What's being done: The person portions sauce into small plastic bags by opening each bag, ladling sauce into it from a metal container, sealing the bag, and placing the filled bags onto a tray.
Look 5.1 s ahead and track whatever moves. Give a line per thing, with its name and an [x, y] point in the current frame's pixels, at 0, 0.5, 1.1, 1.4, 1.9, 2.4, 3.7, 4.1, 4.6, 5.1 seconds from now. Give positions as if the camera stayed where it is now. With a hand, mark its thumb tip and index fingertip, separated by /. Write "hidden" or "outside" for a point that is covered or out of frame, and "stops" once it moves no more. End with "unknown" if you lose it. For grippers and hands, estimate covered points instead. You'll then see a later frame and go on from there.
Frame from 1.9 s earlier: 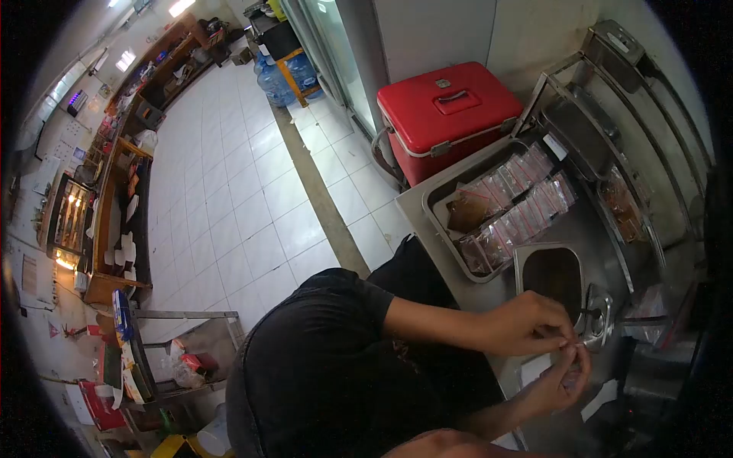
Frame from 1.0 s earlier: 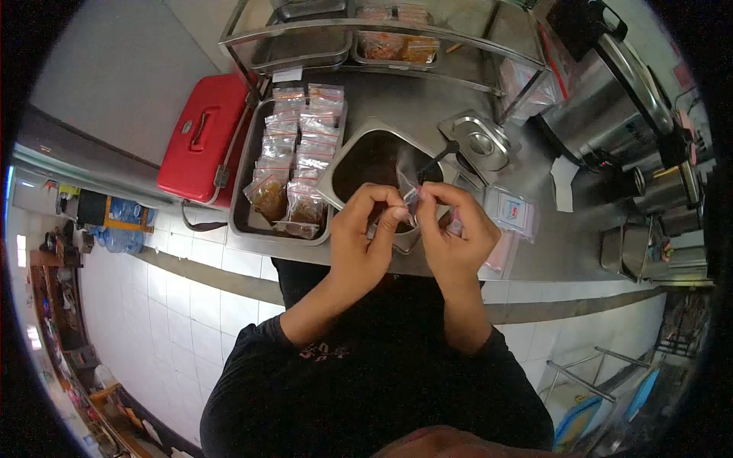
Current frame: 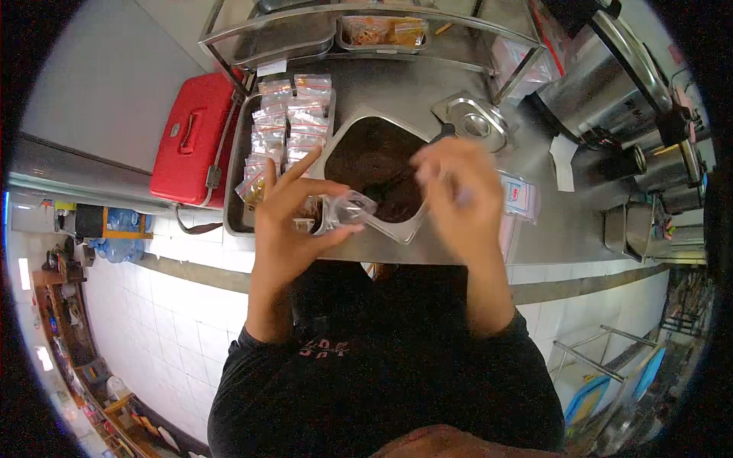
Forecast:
black plastic ladle: [407, 169] [404, 178] [396, 200] [401, 194] [418, 165] [437, 137] [432, 180] [413, 154] stops
small clear zip bag: [350, 211] [301, 203] [305, 199] [305, 197] [315, 182] [359, 155] [346, 158] [389, 176] [388, 186] [386, 212]
bunch of empty zip bags: [462, 192] [461, 210] [460, 225] [455, 229] [475, 226] [518, 230] [486, 222] [442, 201] [453, 210] [435, 218]
left hand: [349, 222]/[341, 190] [286, 193]/[291, 183] [275, 181]/[296, 174] [282, 184]/[297, 176] [335, 185]/[312, 165] [377, 165]/[328, 120] [351, 157]/[333, 127] [401, 190]/[388, 153] [370, 176]/[366, 168] [381, 205]/[374, 196]
right hand: [427, 176]/[427, 160] [425, 160]/[424, 158] [436, 206]/[428, 203] [459, 201]/[441, 199] [498, 189]/[478, 185] [560, 195]/[529, 181] [504, 184]/[493, 176] [397, 178]/[413, 166] [409, 188]/[409, 183] [393, 203]/[401, 197]

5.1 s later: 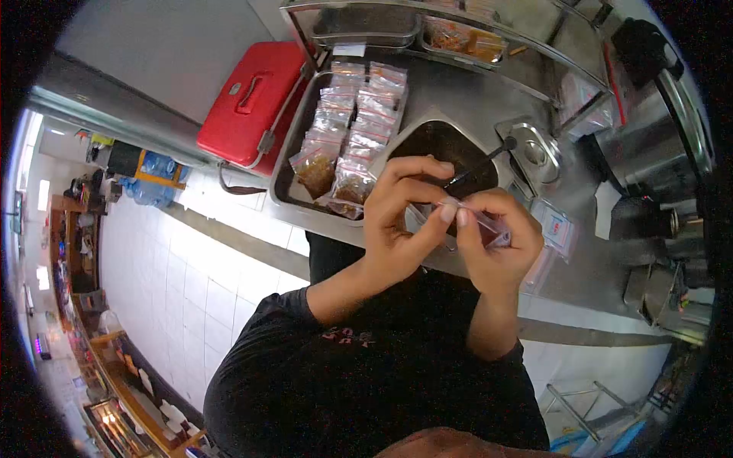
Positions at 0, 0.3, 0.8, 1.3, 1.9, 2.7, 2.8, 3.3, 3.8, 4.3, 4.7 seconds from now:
small clear zip bag: [449, 215] [425, 223] [356, 176] [312, 169] stops
small clear zip bag: hidden hidden hidden hidden hidden hidden [473, 226] [469, 193] [477, 200] [492, 209] [441, 232]
bunch of empty zip bags: [495, 232] [487, 232] [504, 226] [508, 228] [504, 231] [499, 235] [500, 235] [560, 235] [520, 267] [533, 256] [493, 260]
left hand: [447, 208]/[444, 197] [389, 218]/[402, 219] [339, 178]/[334, 168] [301, 176]/[287, 154] [334, 154]/[334, 130] [471, 232]/[472, 216] [465, 228]/[462, 212] [464, 228]/[453, 211] [479, 252]/[468, 233] [488, 244]/[485, 236] [443, 219]/[436, 214]
right hand: [459, 208]/[469, 205] [450, 215]/[454, 208] [467, 208]/[468, 186] [479, 207]/[477, 199] [505, 206]/[485, 196] [473, 220]/[492, 191] [475, 223]/[491, 202] [559, 218]/[561, 213] [480, 249]/[491, 235] [511, 229]/[522, 223] [473, 269]/[467, 257]

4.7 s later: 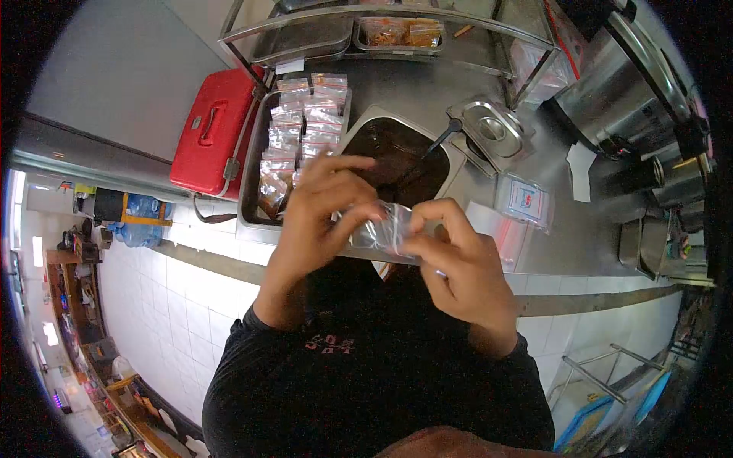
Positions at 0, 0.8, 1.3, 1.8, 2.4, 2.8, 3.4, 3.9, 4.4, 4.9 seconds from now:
black plastic ladle: [424, 156] [424, 156] [429, 180] [450, 209] [432, 209] [437, 155] [443, 151] [421, 111] [388, 127] [393, 126]
square steel sauce pan: [397, 167] [397, 167] [400, 173] [406, 177] [400, 170] [386, 158] stops
small clear zip bag: [380, 227] [312, 209] [352, 195] [366, 231] [348, 225] [328, 196] [347, 157] [372, 140] [369, 136] [367, 133]
bunch of empty zip bags: [441, 246] [481, 135] [487, 192] [488, 249] [465, 245] [488, 222] [498, 227] [517, 220] [510, 253] [504, 229]
left hand: [381, 214]/[375, 210] [310, 199]/[313, 195] [330, 168]/[349, 159] [341, 209]/[353, 205] [333, 195]/[346, 183] [302, 172]/[310, 156] [352, 161]/[337, 141] [378, 152]/[345, 116] [377, 149]/[335, 108] [378, 147]/[336, 107]
right hand: [422, 259]/[410, 248] [462, 123]/[472, 112] [456, 166]/[452, 163] [495, 227]/[486, 226] [477, 218]/[462, 214] [509, 188]/[489, 179] [524, 195]/[504, 182] [556, 181]/[532, 164] [537, 252]/[526, 218] [541, 202]/[521, 176]

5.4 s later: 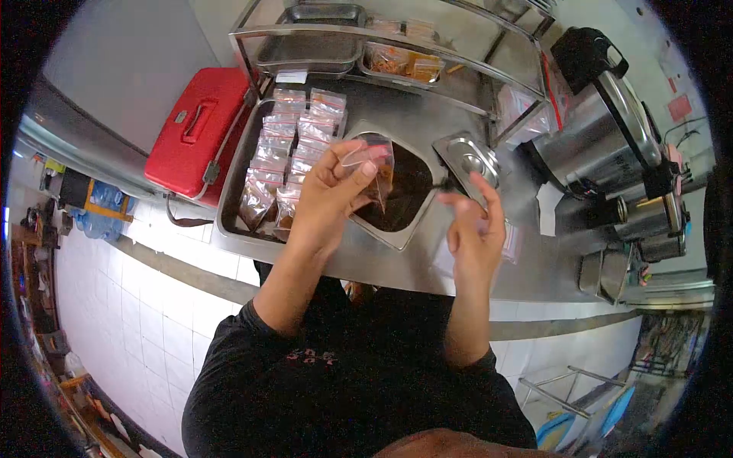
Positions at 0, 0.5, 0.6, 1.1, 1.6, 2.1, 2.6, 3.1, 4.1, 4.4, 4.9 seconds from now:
small clear zip bag: [373, 169] [413, 195] [414, 196] [410, 202] [412, 217] [403, 269] [245, 199] [253, 206] [275, 204] stops
small clear zip bag: hidden hidden hidden hidden hidden hidden hidden hidden hidden [425, 237] [418, 182]
bunch of empty zip bags: [480, 227] [460, 220] [461, 221] [458, 227] [451, 233] [464, 258] [461, 240] [452, 241] [448, 241] [453, 237] [483, 242]
left hand: [369, 165]/[363, 144] [391, 188]/[376, 163] [391, 187]/[371, 157] [387, 194]/[347, 165] [408, 211]/[375, 170] [381, 245]/[376, 197] [240, 200]/[231, 184] [243, 212]/[238, 186] [423, 249]/[424, 238] [414, 247]/[414, 235] [412, 214]/[405, 200]
right hand: [465, 198]/[464, 186] [437, 193]/[434, 191] [439, 195]/[435, 193] [432, 202]/[431, 197] [416, 213]/[424, 207] [428, 249]/[430, 241] [432, 225]/[432, 210] [424, 227]/[420, 216] [417, 232]/[436, 205] [424, 230]/[429, 221] [455, 222]/[462, 210]

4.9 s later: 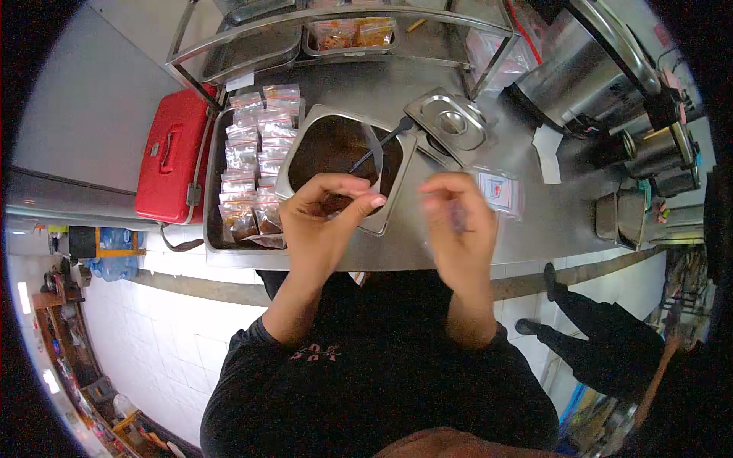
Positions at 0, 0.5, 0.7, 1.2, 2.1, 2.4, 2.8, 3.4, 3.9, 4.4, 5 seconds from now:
black plastic ladle: [371, 153] [371, 153] [371, 153] [371, 153] [371, 153] [371, 153] [371, 153] [386, 173] [416, 194] [400, 216] [401, 151]
square steel sauce pan: [346, 165] [346, 165] [346, 165] [346, 165] [346, 165] [346, 165] [346, 165] [349, 166] [361, 178] [365, 180] [358, 161]
small clear zip bag: [373, 160] [358, 167] [377, 162] [389, 163] [347, 217] [332, 234] [269, 234] [302, 197] [323, 232] [338, 247] [277, 210]
bunch of empty zip bags: [458, 216] [434, 210] [438, 208] [432, 190] hidden hidden [470, 153] [472, 194] [471, 229] [435, 252] [455, 216]
left hand: [374, 197]/[363, 183] [387, 212]/[375, 203] [389, 204]/[383, 197] [378, 195]/[374, 191] [327, 207]/[327, 204] [354, 256]/[351, 208] [263, 235]/[263, 233] [273, 181]/[289, 167] [300, 221]/[307, 222] [323, 241]/[323, 240] [263, 194]/[274, 179]
right hand: [420, 199]/[427, 182] [392, 206]/[394, 194] [398, 200]/[401, 191] [406, 169]/[417, 164] [374, 256]/[371, 246] [376, 263]/[363, 254] [435, 134]/[445, 121] [413, 170]/[409, 164] [454, 205]/[450, 201] [446, 219]/[430, 219] [476, 174]/[457, 167]

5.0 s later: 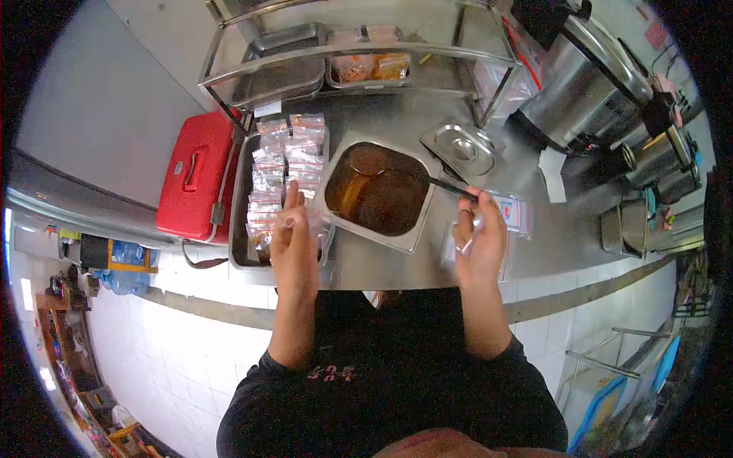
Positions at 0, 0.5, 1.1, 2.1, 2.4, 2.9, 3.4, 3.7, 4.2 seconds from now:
black plastic ladle: [420, 176] [431, 176] [451, 159] [415, 174] [414, 175] [442, 154] hidden hidden hidden
small clear zip bag: [309, 227] [327, 192] [355, 178] [359, 167] [350, 167] [254, 221] [228, 332] [156, 315] [173, 337]
bunch of empty zip bags: [470, 232] [483, 239] [506, 237] [492, 269] [479, 265] [344, 316] [248, 339] hidden hidden
left hand: [297, 212]/[307, 199] [323, 190]/[321, 174] [369, 190]/[344, 149] [377, 173]/[328, 126] [371, 175]/[322, 130] [269, 236]/[238, 198] [222, 334]/[215, 319] [150, 334]/[143, 312] [169, 351]/[159, 345]
right hand: [487, 194]/[470, 189] [504, 204]/[486, 197] [534, 198]/[517, 189] [516, 250]/[502, 227] [492, 245]/[484, 223] [496, 150]/[489, 137] [231, 338]/[224, 323] [158, 315]/[170, 295] [178, 325]/[181, 320]

